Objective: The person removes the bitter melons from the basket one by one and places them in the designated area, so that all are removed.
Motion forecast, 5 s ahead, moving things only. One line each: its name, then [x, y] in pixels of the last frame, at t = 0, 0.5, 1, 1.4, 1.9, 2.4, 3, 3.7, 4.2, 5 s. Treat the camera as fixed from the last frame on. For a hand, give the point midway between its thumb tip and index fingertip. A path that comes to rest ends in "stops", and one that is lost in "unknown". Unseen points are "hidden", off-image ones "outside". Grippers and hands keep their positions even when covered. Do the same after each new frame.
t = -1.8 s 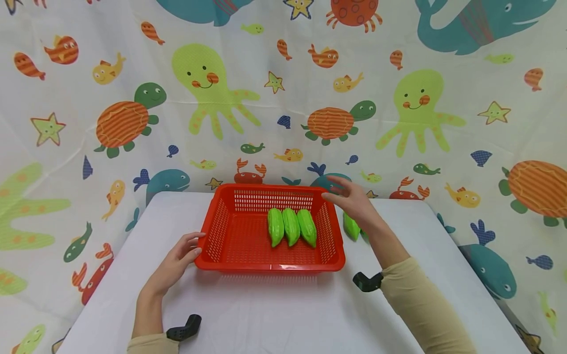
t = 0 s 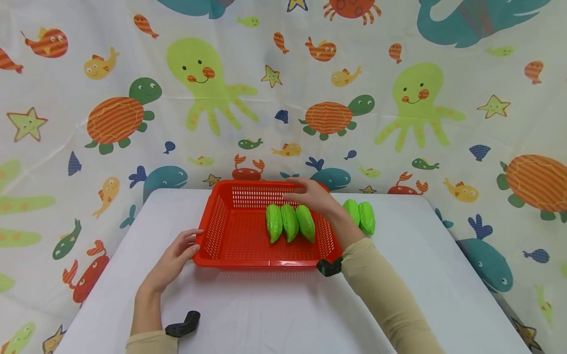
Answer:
right hand: [278, 188] [267, 187] [265, 197] [264, 207] [261, 216] [258, 218] stops

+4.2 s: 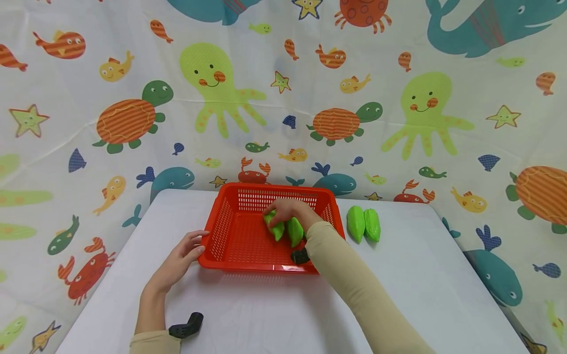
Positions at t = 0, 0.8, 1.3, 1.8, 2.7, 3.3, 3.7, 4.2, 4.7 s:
green bitter melon: [275, 226] [277, 226] [277, 227] [277, 226] [281, 209] [322, 202] [340, 204] [379, 205] [397, 214]
right hand: [260, 222] [260, 222] [260, 223] [261, 222] [268, 203] [313, 196] [334, 197] [377, 198] [395, 207]

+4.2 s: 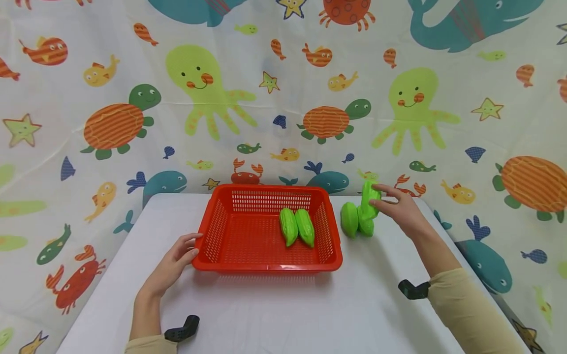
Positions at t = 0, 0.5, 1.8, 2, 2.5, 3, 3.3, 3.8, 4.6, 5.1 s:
green bitter melon: [369, 201] [388, 209] [381, 224] stops
right hand: [367, 194] [386, 202] [374, 217] [375, 216] [374, 215] [378, 211] [388, 198] [375, 181] [331, 170] [307, 170]

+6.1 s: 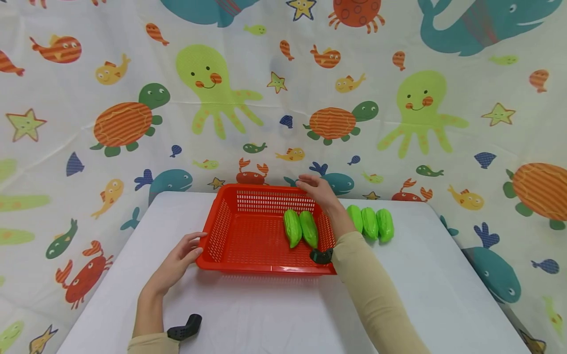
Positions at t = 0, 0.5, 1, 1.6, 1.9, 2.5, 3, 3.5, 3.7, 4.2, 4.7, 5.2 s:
green bitter melon: [293, 228] [293, 228] [293, 228] [292, 229] [293, 230] [293, 230] [288, 230] [283, 228] stops
right hand: [292, 180] [284, 186] [282, 207] [281, 216] [280, 220] [278, 224] [273, 224] [269, 225] stops

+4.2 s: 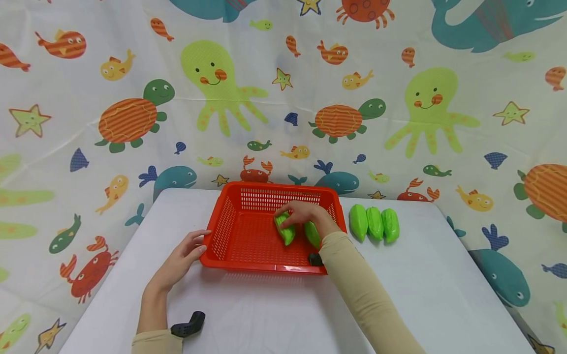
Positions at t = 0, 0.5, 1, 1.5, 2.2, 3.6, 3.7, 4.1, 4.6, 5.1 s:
green bitter melon: [285, 228] [284, 228] [285, 227] [283, 217] [292, 198] [381, 253] [385, 261] [383, 272] [379, 266] [376, 260]
right hand: [271, 223] [271, 224] [271, 222] [271, 210] [282, 190] [375, 245] [377, 251] [374, 262] [371, 256] [369, 251]

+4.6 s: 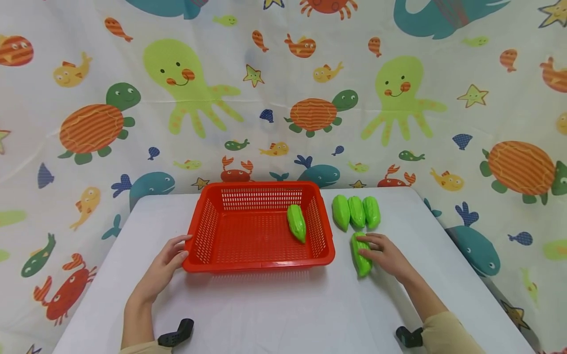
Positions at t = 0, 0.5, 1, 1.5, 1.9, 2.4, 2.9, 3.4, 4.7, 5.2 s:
right hand: [353, 246] [351, 240] [349, 238] [350, 238] [358, 232] [360, 221] [354, 211] [347, 193] [277, 170] [273, 189]

